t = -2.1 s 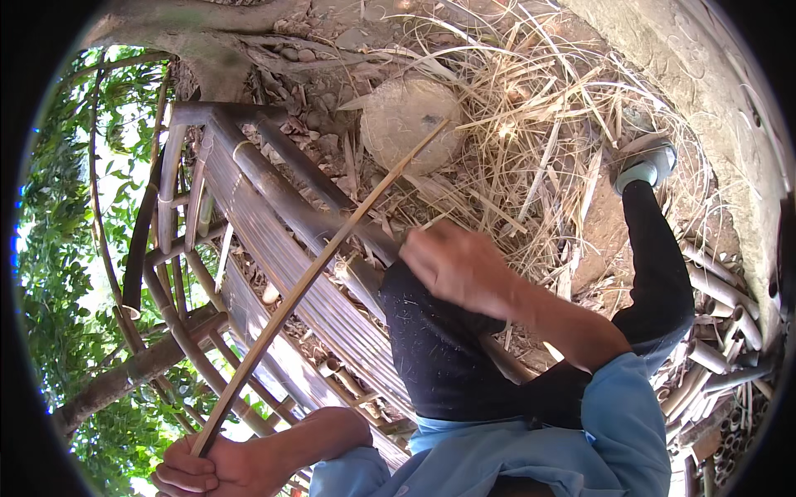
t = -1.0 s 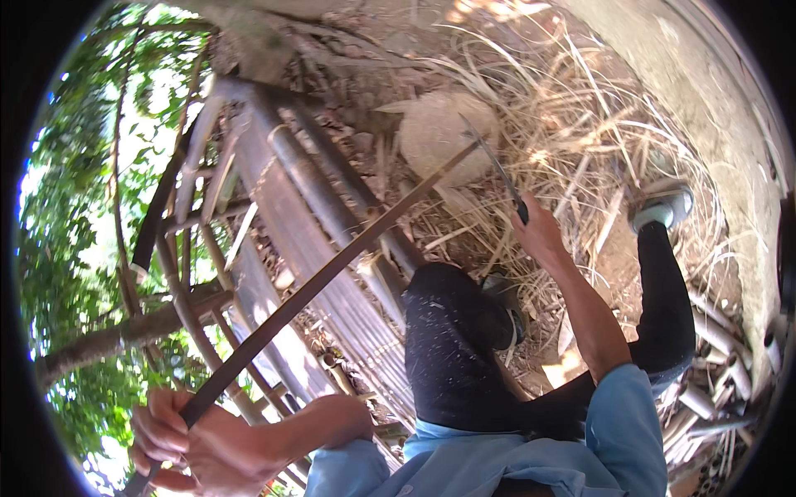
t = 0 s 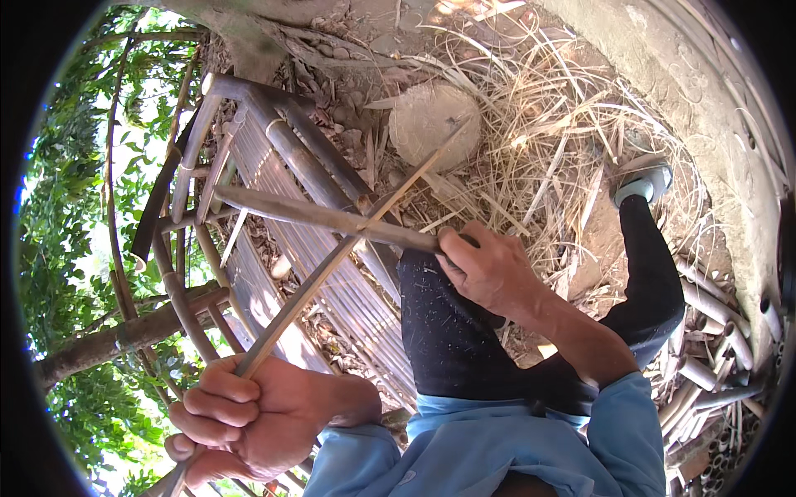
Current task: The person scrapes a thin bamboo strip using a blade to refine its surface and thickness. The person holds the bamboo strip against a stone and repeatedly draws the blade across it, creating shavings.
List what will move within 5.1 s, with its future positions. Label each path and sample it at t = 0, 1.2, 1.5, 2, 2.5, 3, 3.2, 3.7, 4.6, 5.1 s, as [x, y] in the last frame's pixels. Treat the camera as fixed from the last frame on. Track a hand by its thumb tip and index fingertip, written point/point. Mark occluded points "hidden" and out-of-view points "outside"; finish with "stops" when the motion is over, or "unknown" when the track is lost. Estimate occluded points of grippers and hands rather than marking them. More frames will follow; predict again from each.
long knife with dark handle: [342, 222] [428, 148] [474, 144] [378, 167] [408, 148] [447, 146] [494, 146] [300, 266] [526, 183] [681, 98]
thin bamboo strip: [333, 261] [351, 216] [346, 212] [306, 231] [337, 214] [346, 197] [333, 198] [333, 236] [280, 124] hidden
left hand: [191, 486]/[206, 448] [138, 430]/[169, 419] [124, 403]/[156, 397] [129, 436]/[106, 387] [138, 434]/[144, 399] [123, 399]/[138, 401] [119, 399]/[120, 385] [169, 472]/[178, 434] [313, 117]/[281, 114] [262, 65]/[275, 36]
right hand: [439, 256]/[447, 242] [472, 180]/[476, 177] [504, 177]/[505, 170] [442, 225]/[450, 213] [456, 202]/[461, 193] [487, 182]/[486, 177] [516, 177]/[521, 173] [414, 285]/[415, 269] [518, 188]/[525, 180] [671, 174]/[672, 186]

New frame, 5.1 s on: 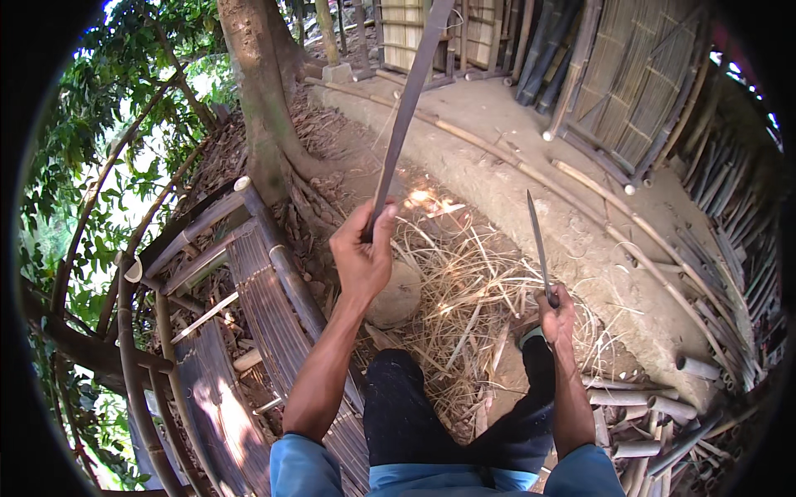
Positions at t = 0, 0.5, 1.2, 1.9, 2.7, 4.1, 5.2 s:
long knife with dark handle: [541, 248] [450, 287] [503, 269] [424, 371] [560, 229] [422, 380] [444, 359]
thin bamboo strip: [404, 118] [490, 195] [510, 230] [473, 306] [507, 280] [451, 325] [486, 286]
left hand: [392, 211]/[392, 202] [430, 326]/[435, 321] [431, 384]/[436, 375] [439, 386]/[445, 378] [414, 413]/[416, 397] [421, 405]/[427, 386] [430, 377]/[431, 373]
right hand: [538, 291]/[541, 298] [486, 340]/[508, 337] [519, 304]/[535, 307] [455, 389]/[482, 379] [531, 319]/[538, 320] [466, 384]/[491, 375] [480, 374]/[494, 360]

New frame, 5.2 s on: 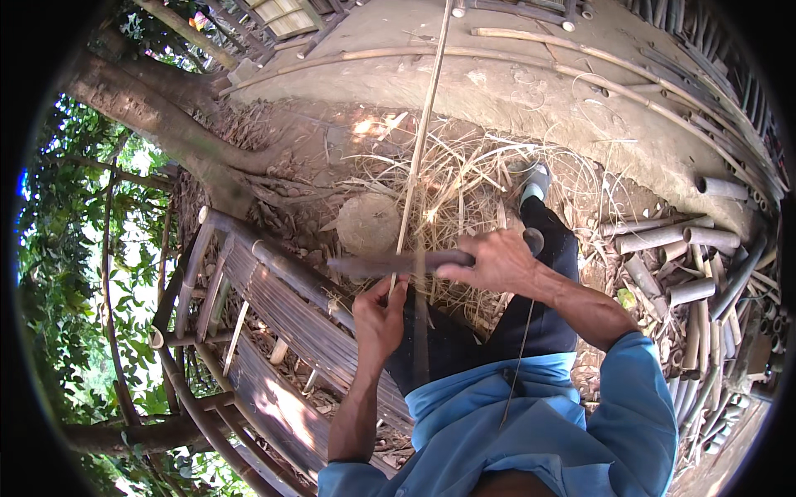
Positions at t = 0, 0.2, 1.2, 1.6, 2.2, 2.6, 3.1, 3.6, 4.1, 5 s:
long knife with dark handle: [408, 263] [421, 204] [452, 145] [521, 102] [421, 263] [444, 184] [473, 137] [449, 202] [419, 279] [477, 115]
thin bamboo strip: [414, 174] [417, 161] [426, 206] [449, 201] [431, 200] [436, 213] [446, 214] [430, 223] [420, 229] [444, 215]
left hand: [400, 287]/[403, 282] [398, 299]/[401, 295] [395, 380]/[394, 375] [371, 410]/[372, 407] [425, 289]/[427, 276] [426, 315]/[429, 305] [400, 393]/[403, 387] [411, 340]/[419, 328] [419, 326]/[425, 316] [407, 359]/[410, 345]
right hand: [445, 263]/[468, 243] [449, 240]/[475, 232] [495, 162]/[513, 168] [530, 109]/[554, 126] [459, 262]/[481, 249] [473, 238]/[498, 236] [508, 158]/[522, 173] [502, 167]/[516, 187] [455, 258]/[485, 249] [498, 142]/[518, 161]

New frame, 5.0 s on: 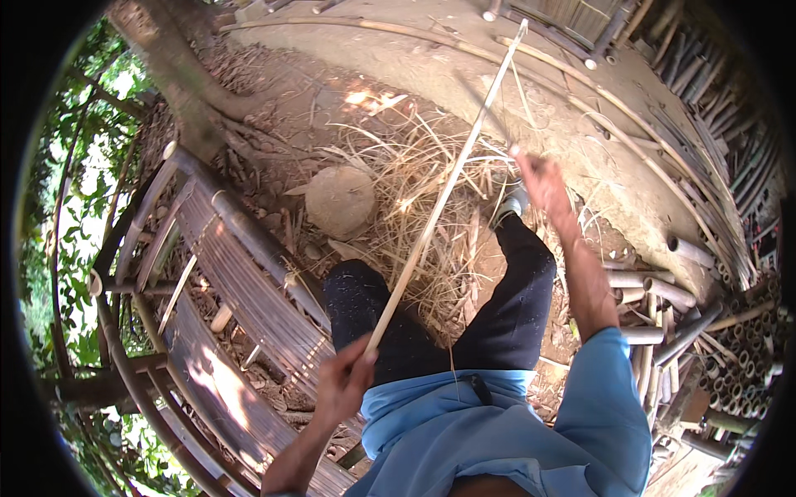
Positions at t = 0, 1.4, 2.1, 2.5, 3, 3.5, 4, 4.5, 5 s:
long knife with dark handle: [491, 118] [523, 126] [369, 211] [354, 223] [346, 193] [290, 234] [344, 205] [351, 205] [283, 235]
thin bamboo strip: [437, 211] [414, 244] [273, 265] [281, 244] [306, 226] [310, 237] [319, 232] [315, 241] [302, 246]
left hand: [372, 359]/[375, 344] [301, 436]/[301, 420] [145, 376]/[158, 318] [143, 351]/[183, 289] [213, 272]/[250, 258] [229, 271]/[265, 252] [224, 251]/[264, 247] [205, 248]/[247, 244] [186, 300]/[228, 281]
right hand: [508, 151]/[516, 174] [526, 122]/[522, 146] [354, 235]/[355, 241] [387, 243]/[382, 226] [374, 221]/[381, 210] [344, 240]/[355, 237] [367, 226]/[373, 222] [374, 230]/[381, 224] [343, 245]/[353, 239]

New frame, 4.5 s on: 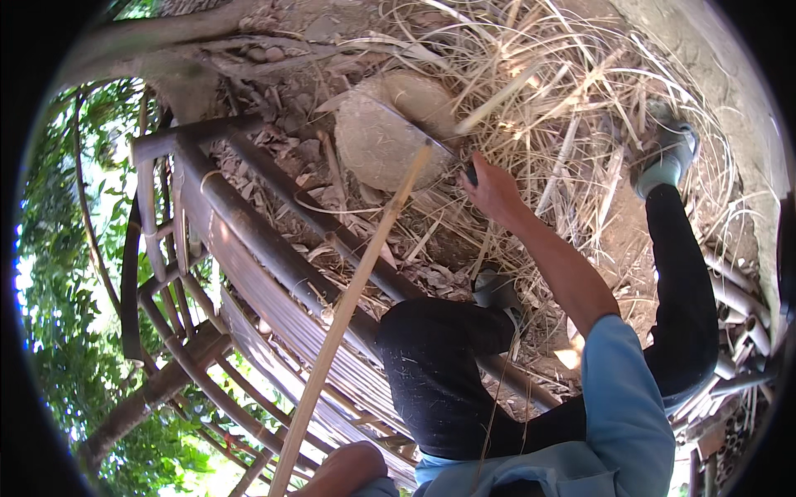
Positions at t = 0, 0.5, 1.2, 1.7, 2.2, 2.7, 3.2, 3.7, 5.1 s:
long knife with dark handle: [420, 130] [292, 297] [404, 148] [331, 246] [385, 162] [378, 176] [368, 191] [403, 167] [357, 227]
thin bamboo strip: [348, 304] [328, 322] [340, 306] [333, 312] [335, 306] [347, 317] [352, 315] [345, 320] [354, 326]
right hand: [462, 174]/[473, 163] [402, 290]/[420, 274] [457, 191]/[465, 183] [413, 258]/[426, 248] [439, 204]/[450, 196] [438, 220]/[452, 212] [443, 216]/[455, 207] [444, 209]/[459, 200] [429, 267]/[447, 256]

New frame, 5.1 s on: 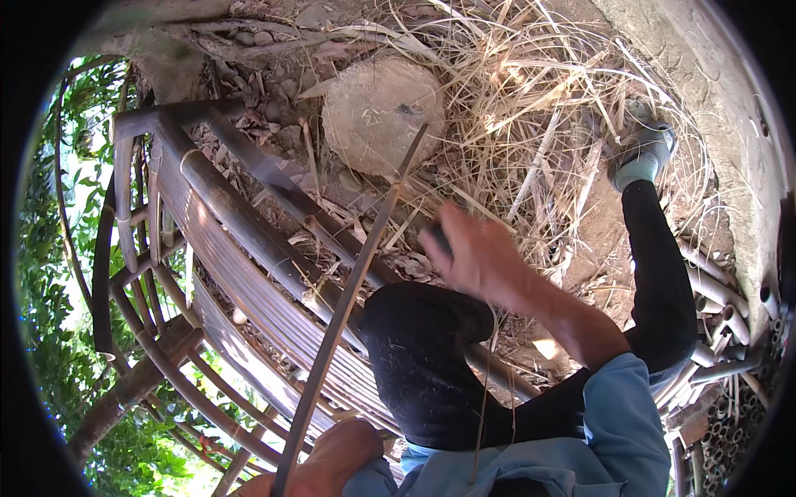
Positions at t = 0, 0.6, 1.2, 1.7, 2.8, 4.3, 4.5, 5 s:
long knife with dark handle: [354, 199] [402, 134] [446, 123] [366, 219] [251, 332] [244, 290] [243, 287] [214, 280]
thin bamboo strip: [345, 304] [354, 286] [242, 317] [214, 445] [318, 325] [318, 325] [318, 325] hidden
thin bamboo strip: hidden hidden hidden hidden hidden [285, 322] [288, 322] [273, 340]
right hand: [426, 241]/[443, 232] [447, 177]/[459, 171] [475, 161]/[488, 155] [409, 285]/[436, 272] [290, 362]/[288, 343] [285, 300]/[256, 286] [283, 295]/[256, 282] [259, 324]/[262, 267]

